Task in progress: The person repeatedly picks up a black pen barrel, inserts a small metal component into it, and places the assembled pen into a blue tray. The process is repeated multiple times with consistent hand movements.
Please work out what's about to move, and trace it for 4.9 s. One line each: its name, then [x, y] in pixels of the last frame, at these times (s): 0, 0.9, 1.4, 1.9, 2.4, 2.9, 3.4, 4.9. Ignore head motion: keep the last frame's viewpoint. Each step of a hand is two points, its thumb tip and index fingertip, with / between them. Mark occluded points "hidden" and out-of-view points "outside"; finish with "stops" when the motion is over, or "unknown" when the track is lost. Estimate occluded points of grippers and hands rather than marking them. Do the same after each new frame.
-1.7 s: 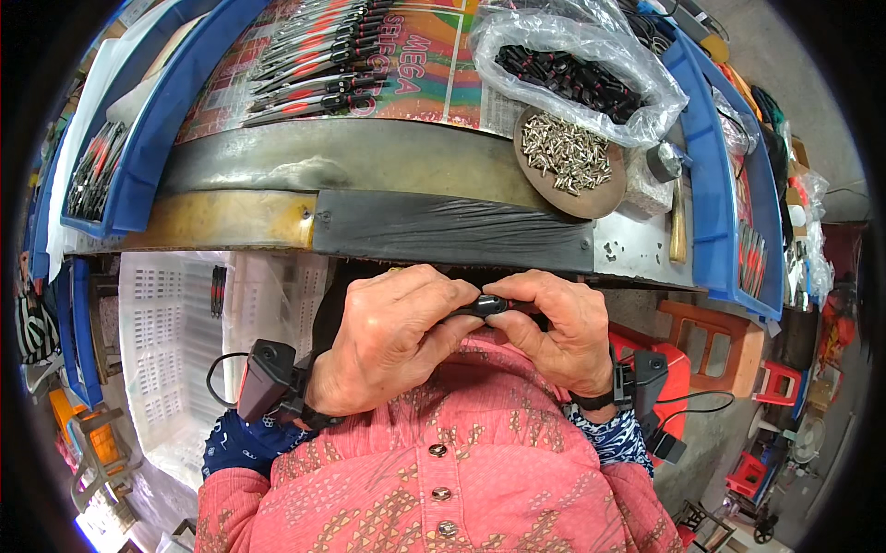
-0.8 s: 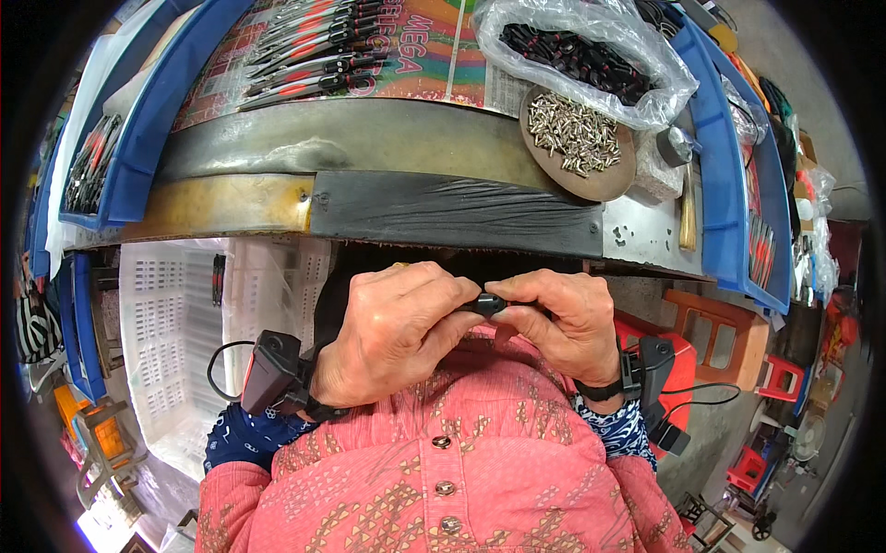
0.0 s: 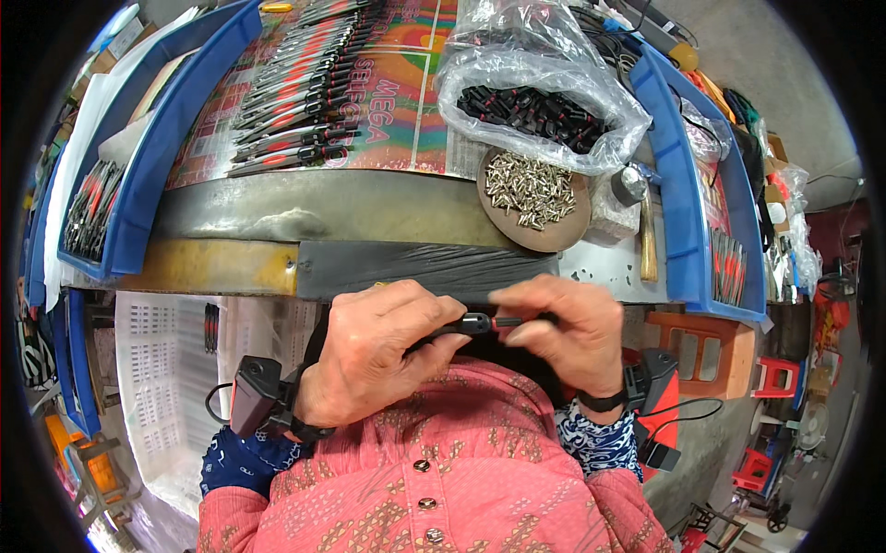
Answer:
black pen with red accents: [462, 325] [435, 295] [434, 306] [450, 316] [456, 323] [458, 326] [458, 327] [466, 321]
small silver metal tip: hidden hidden [537, 248] [498, 304] [473, 320] [469, 325] hidden [471, 312]
left hand: [451, 333]/[457, 311] [430, 311]/[430, 284] [432, 323]/[428, 295] [441, 336]/[439, 310] [435, 340]/[439, 314] [434, 340]/[439, 316] [436, 342]/[441, 318] [447, 337]/[453, 313]
right hand: [500, 331]/[497, 296] [541, 259]/[546, 233] [545, 253]/[548, 241] [500, 310]/[513, 296] [476, 329]/[490, 311] [476, 342]/[479, 315] [475, 339]/[480, 318] [476, 313]/[472, 305]

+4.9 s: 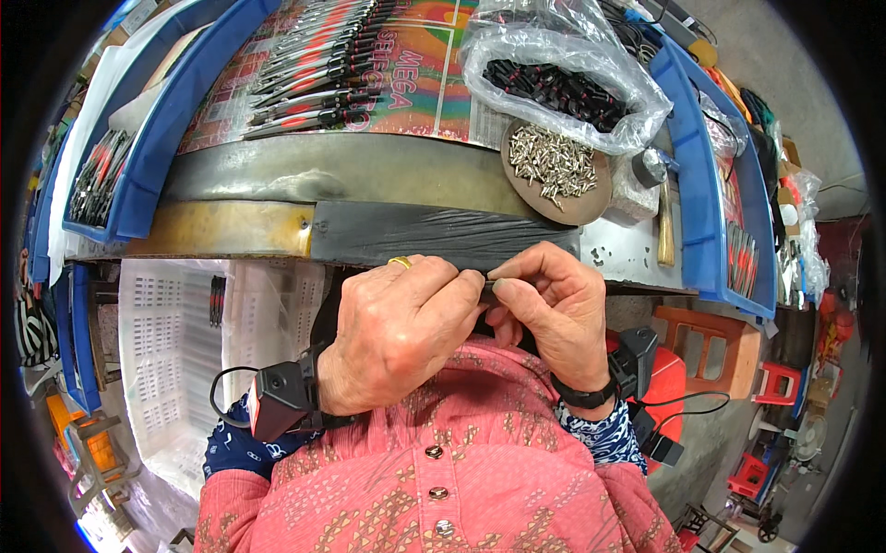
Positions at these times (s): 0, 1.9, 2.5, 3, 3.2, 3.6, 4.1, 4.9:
right hand: [496, 283]/[491, 275] [547, 264]/[558, 257] [505, 287]/[518, 277] [500, 288]/[513, 277] [496, 288]/[508, 277] [504, 284]/[520, 248] [501, 271]/[486, 277] [509, 287]/[496, 277]

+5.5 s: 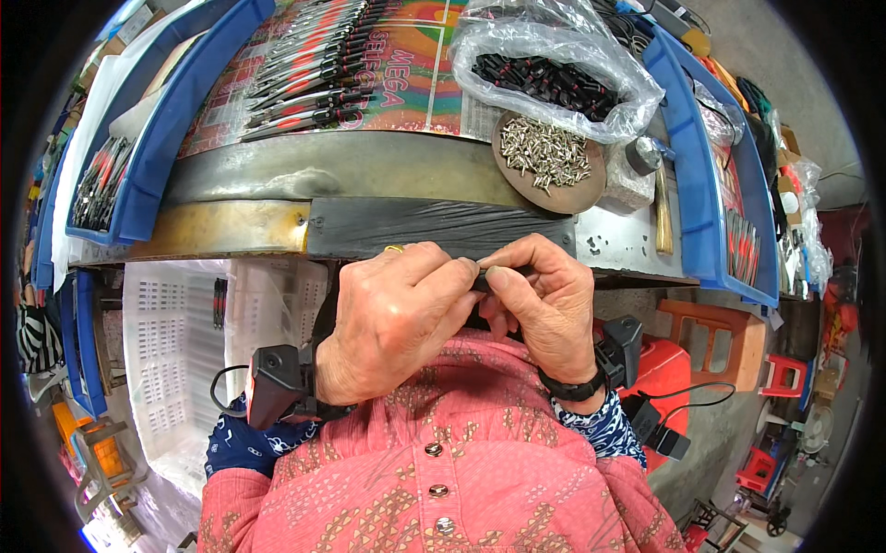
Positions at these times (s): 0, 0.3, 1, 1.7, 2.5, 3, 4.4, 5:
black pen with red accents: [480, 279] [482, 273] [479, 269] [477, 273] [477, 282] [480, 279] [321, 14] outside
left hand: [457, 294]/[465, 273] [465, 283]/[469, 266] [459, 283]/[468, 260] [463, 281]/[471, 259] [468, 298]/[467, 274] [458, 296]/[469, 272] [308, 21]/[316, 7] [344, 3]/outside
right hand: [490, 269]/[486, 267] [493, 261]/[489, 254] [489, 261]/[484, 257] [489, 266]/[483, 255] [502, 275]/[484, 260] [491, 269]/[485, 270] [552, 227]/[551, 220] [534, 254]/[542, 235]

